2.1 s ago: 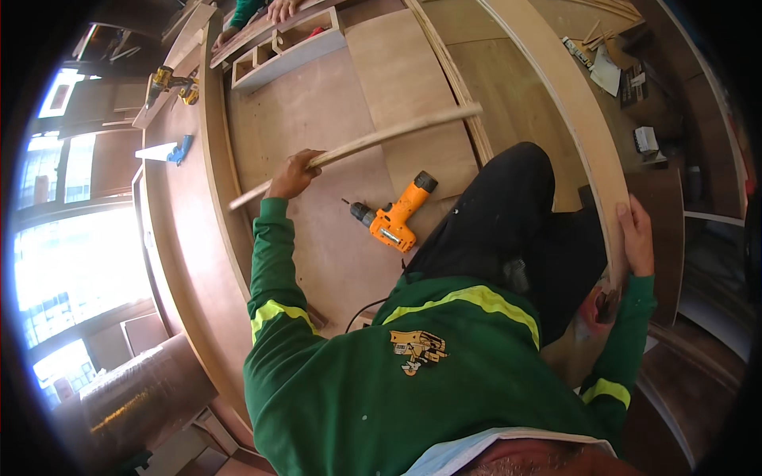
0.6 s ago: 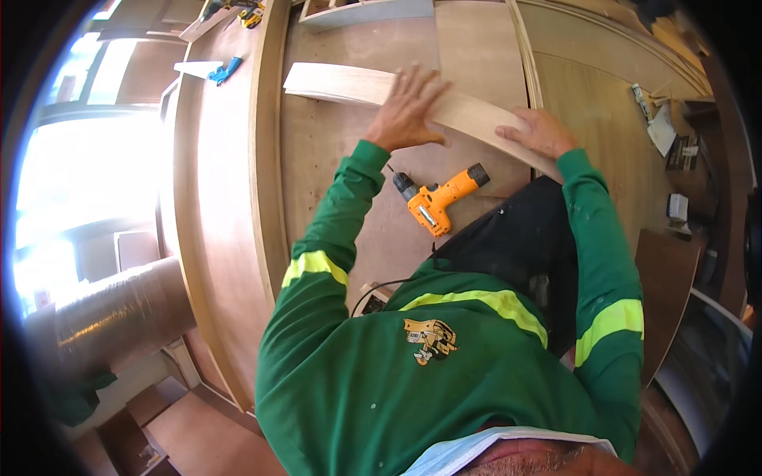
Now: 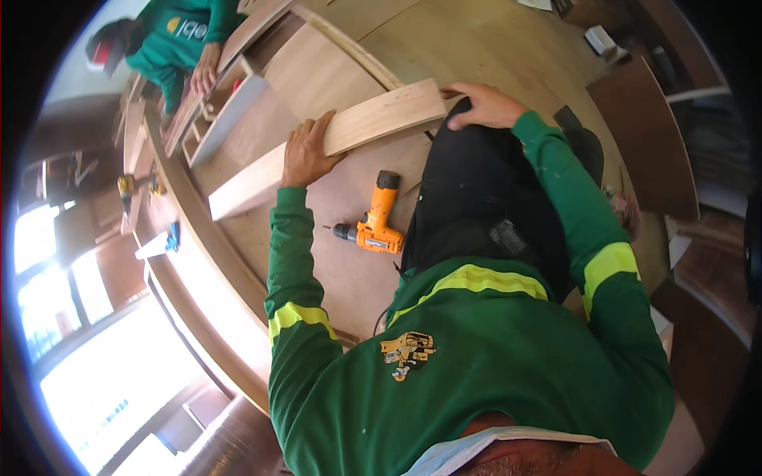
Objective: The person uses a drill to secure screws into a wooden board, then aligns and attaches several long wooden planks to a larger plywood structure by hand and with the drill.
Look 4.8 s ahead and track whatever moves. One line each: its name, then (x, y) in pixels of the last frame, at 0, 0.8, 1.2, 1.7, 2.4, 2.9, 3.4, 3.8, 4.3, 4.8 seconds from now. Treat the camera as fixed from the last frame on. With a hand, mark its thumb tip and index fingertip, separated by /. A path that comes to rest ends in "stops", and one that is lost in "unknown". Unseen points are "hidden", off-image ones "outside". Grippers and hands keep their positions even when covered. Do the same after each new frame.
pale wooden plank: (327, 138) (335, 119) (328, 125) (326, 128) (328, 125) (324, 128) (326, 112) (321, 114) (320, 114) (321, 119)
left hand: (345, 150)/(334, 112) (351, 138)/(334, 96) (350, 135)/(340, 99) (350, 138)/(343, 103) (353, 135)/(357, 103) (354, 135)/(360, 104) (346, 116)/(351, 88) (341, 109)/(343, 90) (347, 118)/(340, 92) (365, 154)/(349, 126)
right hand: (456, 128)/(446, 92) (435, 104)/(433, 88) (437, 103)/(435, 90) (433, 83)/(440, 90) (431, 79)/(435, 90) (431, 80)/(443, 92) (415, 57)/(421, 71) (406, 54)/(409, 67) (515, 119)/(504, 123) (523, 148)/(515, 141)

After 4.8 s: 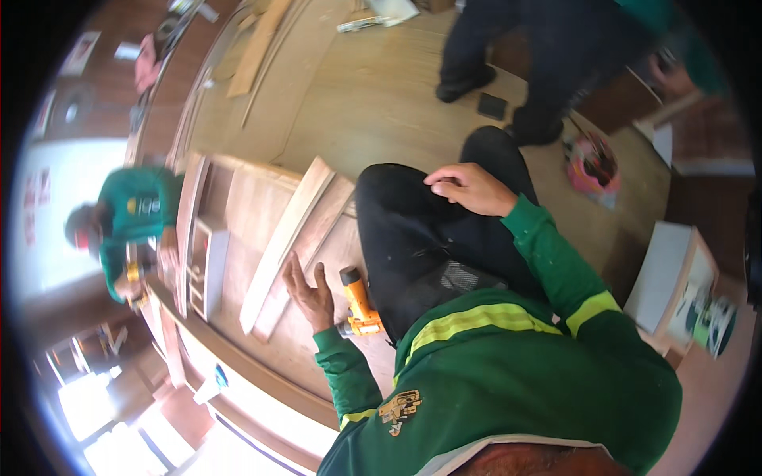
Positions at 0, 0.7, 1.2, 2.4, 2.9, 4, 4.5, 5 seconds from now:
orange cordless drill: (361, 312) (361, 316) (318, 347) hidden (324, 336) stops
left hand: (320, 266)/(295, 252) (369, 303)/(348, 290) (343, 317)/(313, 305) (375, 246)/(371, 231) (344, 276)/(332, 262) (357, 295)/(340, 279) (342, 288)/(332, 272) (350, 283)/(340, 268)
right hand: (437, 187)/(429, 183) (464, 158)/(454, 155) (452, 158)/(444, 156) (550, 260)/(550, 271) (558, 256)/(556, 265) (586, 202)/(594, 194) (542, 249)/(550, 241) (551, 255)/(551, 248)

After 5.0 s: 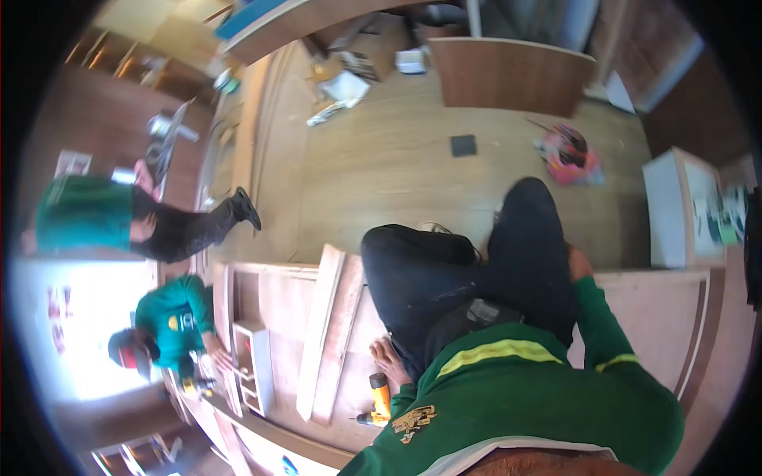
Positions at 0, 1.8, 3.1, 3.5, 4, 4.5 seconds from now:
left hand: (397, 350)/(383, 340) (423, 343)/(394, 337) (420, 333)/(391, 326) (421, 337)/(393, 331) (406, 353)/(391, 338) (343, 362)/(335, 357)
right hand: (565, 250)/(563, 244) (490, 201)/(489, 186) (478, 195)/(475, 188) (478, 208)/(477, 198) (472, 214)/(472, 203) (478, 211)/(478, 202)

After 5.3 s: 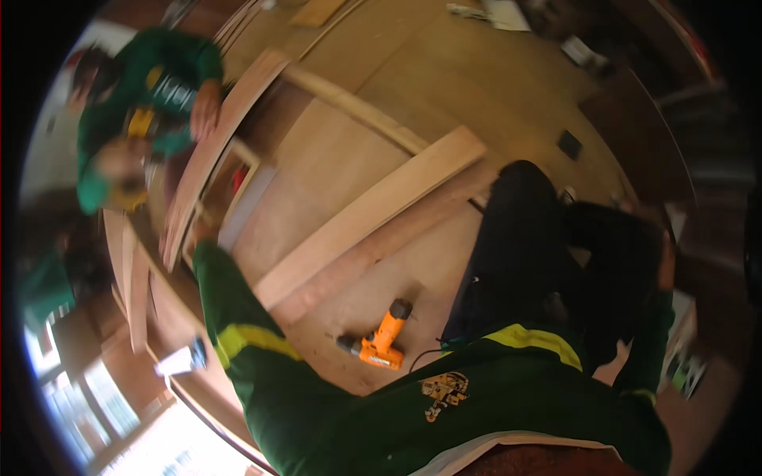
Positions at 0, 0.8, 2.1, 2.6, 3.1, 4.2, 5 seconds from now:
orange cordless drill: (382, 342) (382, 342) (387, 345) (600, 289) (603, 265) (547, 229) (546, 231)
left hand: (225, 219)/(211, 218) (233, 248)/(231, 245) (321, 369)/(320, 365) (402, 249)/(401, 240) (410, 241)/(406, 230) (215, 235)/(213, 233) (222, 221)/(221, 221)
right hand: (668, 234)/(661, 232) (627, 247)/(621, 242) (419, 329)/(403, 318) (552, 284)/(547, 265) (570, 270)/(564, 251) (546, 241)/(538, 227) (539, 249)/(532, 237)

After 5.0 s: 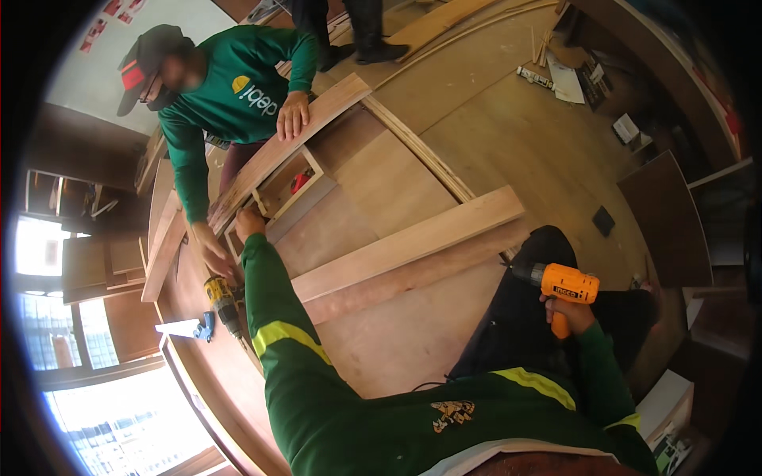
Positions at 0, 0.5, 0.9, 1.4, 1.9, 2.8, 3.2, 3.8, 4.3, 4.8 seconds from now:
orange cordless drill: (562, 286) (560, 284) (556, 281) (584, 282) (580, 284) (566, 276) (561, 248) (606, 277) (607, 270) (598, 265)
pale wooden plank: (405, 244) (405, 244) (405, 244) (405, 244) (405, 244) (405, 244) (405, 244) (398, 254) (404, 260) (404, 260)
small dark screw: hidden hidden hidden hidden (523, 240) (492, 227) (489, 216) (493, 209) (496, 203) (501, 200)
left hand: (256, 212)/(256, 211) (279, 261)/(282, 261) (434, 249)/(434, 239) (495, 224)/(497, 219) (512, 234)/(516, 235) (496, 230)/(486, 221) (487, 219)/(491, 209) (443, 211)/(444, 207) (493, 208)/(494, 202) (499, 203)/(499, 199)
right hand: (551, 303)/(547, 291) (549, 302)/(545, 293) (543, 298)/(537, 291) (567, 297)/(559, 290) (563, 299)/(558, 291) (548, 293)/(545, 280) (547, 272)/(543, 263) (587, 291)/(583, 285) (588, 289)/(583, 278) (580, 283)/(575, 272)

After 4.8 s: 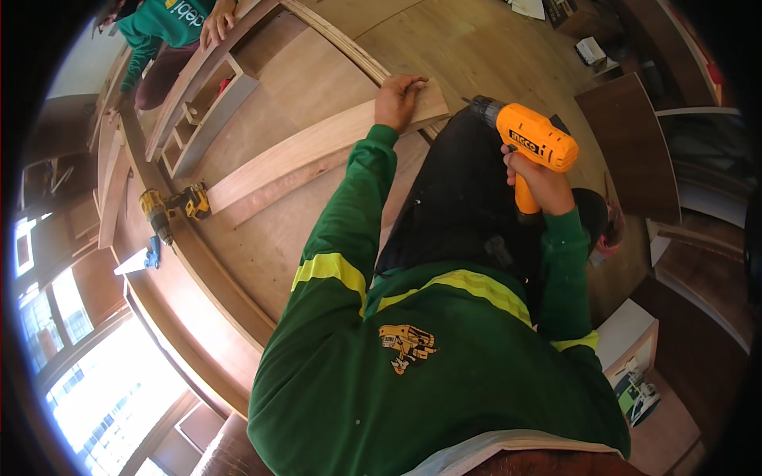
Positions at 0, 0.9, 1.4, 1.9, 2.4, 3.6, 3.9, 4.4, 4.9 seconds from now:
orange cordless drill: (531, 139) (518, 106) (506, 89) (486, 69) (463, 56) (421, 61) (423, 61) (424, 51) (430, 48)
pale wooden plank: (319, 143) (330, 136) (330, 137) (330, 137) (326, 140) (328, 138) (334, 134) (327, 139) (319, 143)
left hand: (421, 83)/(422, 81) (412, 85)/(416, 83) (412, 87)/(417, 84) (412, 88)/(418, 84) (411, 90)/(418, 83) (418, 87)/(418, 83) (423, 87)/(423, 82) (421, 89)/(421, 84) (424, 132)/(398, 88)
right hand: (509, 156)/(505, 147) (502, 132)/(498, 125) (494, 114)/(490, 106) (479, 97)/(480, 96) (463, 84)/(467, 85) (441, 72)/(450, 68) (445, 72)/(456, 70) stops

